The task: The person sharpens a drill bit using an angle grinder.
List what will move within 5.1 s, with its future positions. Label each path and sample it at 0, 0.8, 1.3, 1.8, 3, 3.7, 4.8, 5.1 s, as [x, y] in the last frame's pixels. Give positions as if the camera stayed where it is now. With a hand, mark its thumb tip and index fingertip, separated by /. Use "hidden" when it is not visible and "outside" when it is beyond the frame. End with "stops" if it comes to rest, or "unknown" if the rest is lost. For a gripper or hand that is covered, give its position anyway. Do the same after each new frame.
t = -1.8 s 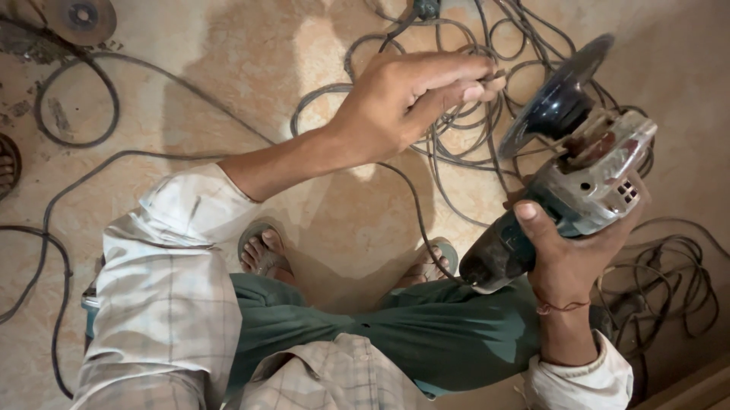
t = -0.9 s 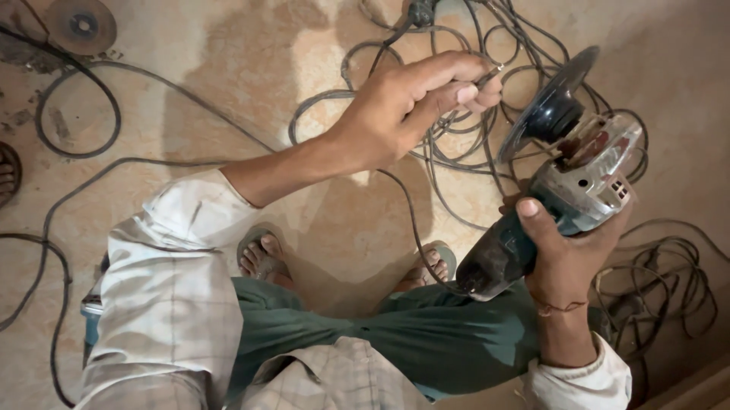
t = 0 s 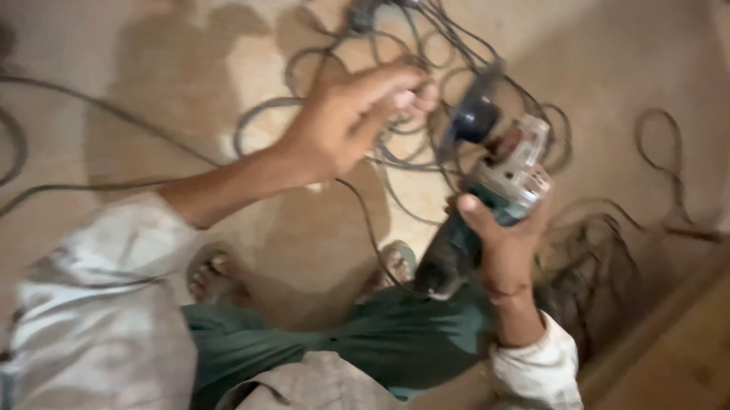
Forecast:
worn teal angle grinder with red-marked metal head: [488, 188] [489, 190] [473, 188] [485, 189] [492, 183] [473, 186] [469, 190] [468, 190]
small metal drill bit: [420, 91] [421, 86] [414, 84] hidden [432, 115] [406, 81] [405, 87] [405, 88]
left hand: [404, 102]/[429, 82] [401, 98]/[420, 85] [390, 96]/[410, 85] [403, 111]/[427, 96] [412, 130]/[434, 113] [382, 87]/[389, 70] [380, 94]/[398, 72] [376, 97]/[398, 74]
right hand: [465, 197]/[511, 165] [462, 197]/[502, 170] [448, 200]/[488, 170] [466, 191]/[475, 167] [478, 185]/[480, 168] [447, 203]/[513, 159] [431, 220]/[511, 173] [428, 220]/[511, 174]

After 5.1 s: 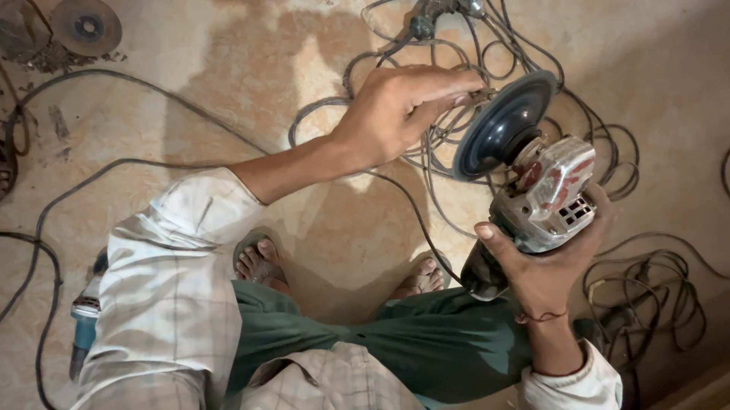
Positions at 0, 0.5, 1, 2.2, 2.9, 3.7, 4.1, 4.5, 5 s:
worn teal angle grinder with red-marked metal head: [530, 203] [530, 204] [538, 204] [535, 203] [550, 200] stops
small metal drill bit: [481, 93] [480, 94] [484, 99] [484, 98] [487, 104] [487, 97] [488, 97] [486, 97] [491, 105]
left hand: [450, 101]/[476, 79] [447, 104]/[479, 78] [452, 108]/[480, 84] [446, 103]/[481, 79] [463, 113]/[481, 91] [462, 112]/[487, 85] [461, 110]/[488, 85] [460, 111]/[484, 85] [468, 115]/[485, 91]
right hand: [485, 228]/[581, 191] [485, 230]/[575, 192] [495, 223]/[582, 186] [492, 226]/[582, 190] [514, 212]/[590, 183] [517, 211]/[594, 180] [515, 210]/[592, 180] [514, 210]/[589, 179] [510, 216]/[595, 181]

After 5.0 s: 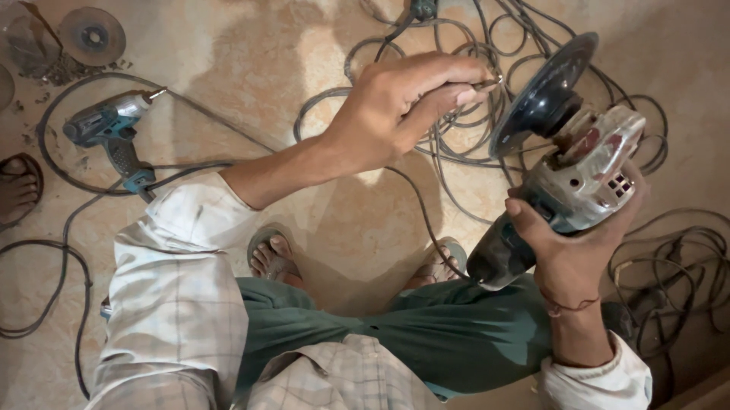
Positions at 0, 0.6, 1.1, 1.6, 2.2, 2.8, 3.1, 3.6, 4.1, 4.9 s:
worn teal angle grinder with red-marked metal head: [557, 182] [547, 185] [542, 184] [539, 185] [538, 185] [545, 180] [545, 183] [542, 186] [547, 186] [553, 185]
right hand: [514, 202]/[606, 158] [508, 215]/[610, 169] [503, 218]/[605, 167] [501, 219]/[601, 169] [500, 217]/[598, 168] [506, 207]/[595, 161] [505, 213]/[593, 165] [503, 213]/[589, 167] [505, 211]/[593, 166] [519, 203]/[596, 161]

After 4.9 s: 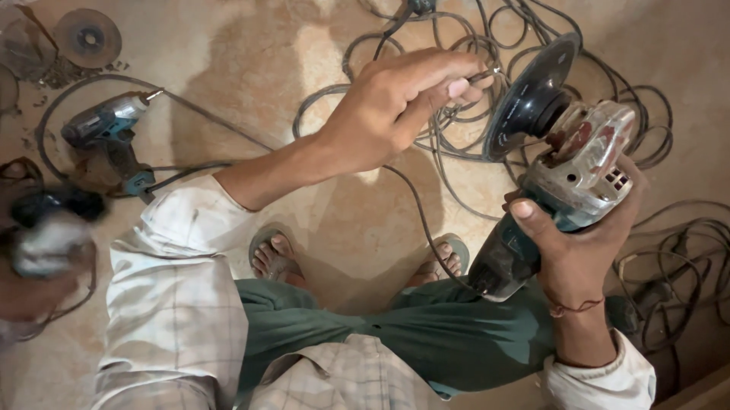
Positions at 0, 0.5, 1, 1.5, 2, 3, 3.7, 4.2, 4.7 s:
worn teal angle grinder with red-marked metal head: [557, 182] [544, 170] [573, 181] [544, 178] [547, 179] [540, 183] [541, 183] [550, 176] [559, 175]
left hand: [455, 88]/[479, 64] [451, 95]/[469, 69] [462, 93]/[471, 63] [459, 85]/[462, 60] [457, 86]/[465, 59] [456, 88]/[461, 65] [458, 91]/[463, 68] [459, 94]/[466, 68] [463, 99]/[478, 74]
right hand: [521, 201]/[600, 156] [504, 192]/[589, 151] [541, 197]/[604, 150] [508, 204]/[602, 153] [506, 204]/[603, 153] [498, 211]/[589, 161] [499, 208]/[590, 160] [510, 199]/[599, 149] [529, 183]/[593, 148]

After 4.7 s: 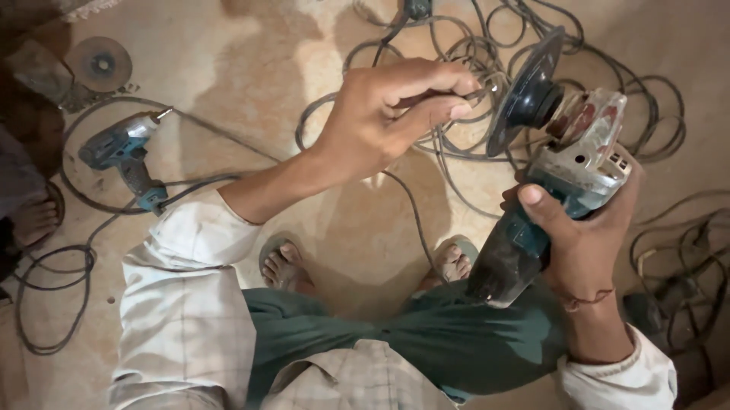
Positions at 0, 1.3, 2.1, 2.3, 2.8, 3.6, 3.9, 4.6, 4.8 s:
worn teal angle grinder with red-marked metal head: [559, 177] [559, 179] [559, 179] [559, 178] [564, 180] [545, 182] stops
small metal drill bit: [480, 92] [477, 83] [475, 81] [476, 80] [481, 80] [472, 71] [470, 73] [475, 74] [476, 74]
left hand: [455, 108]/[468, 82] [448, 98]/[471, 79] [451, 101]/[474, 79] [453, 102]/[476, 87] [454, 99]/[479, 78] [443, 89]/[460, 60] stops
right hand: [528, 187]/[592, 148] [527, 190]/[590, 147] [526, 190]/[591, 150] [525, 188]/[593, 145] [522, 194]/[593, 145] [505, 209]/[605, 155] [502, 213]/[600, 158] stops

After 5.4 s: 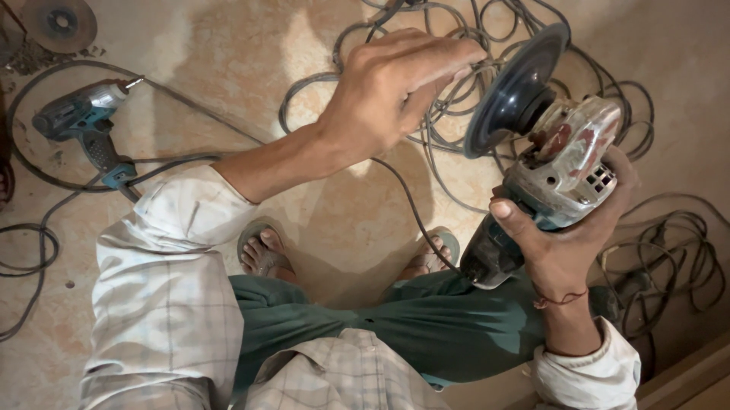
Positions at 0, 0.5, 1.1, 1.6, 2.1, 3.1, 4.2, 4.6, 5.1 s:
left hand: [450, 79]/[475, 45] [452, 72]/[477, 42] [447, 78]/[476, 43] [456, 80]/[482, 53] [451, 68]/[470, 50] [470, 80]/[477, 55] [470, 86]/[480, 54] [470, 82]/[477, 55] [475, 83]/[468, 64]
right hand: [502, 203]/[598, 152] [500, 204]/[596, 152] [498, 203]/[590, 153] [505, 195]/[590, 148] [505, 193]/[590, 149] [505, 186]/[582, 145] [498, 186]/[573, 141] stops

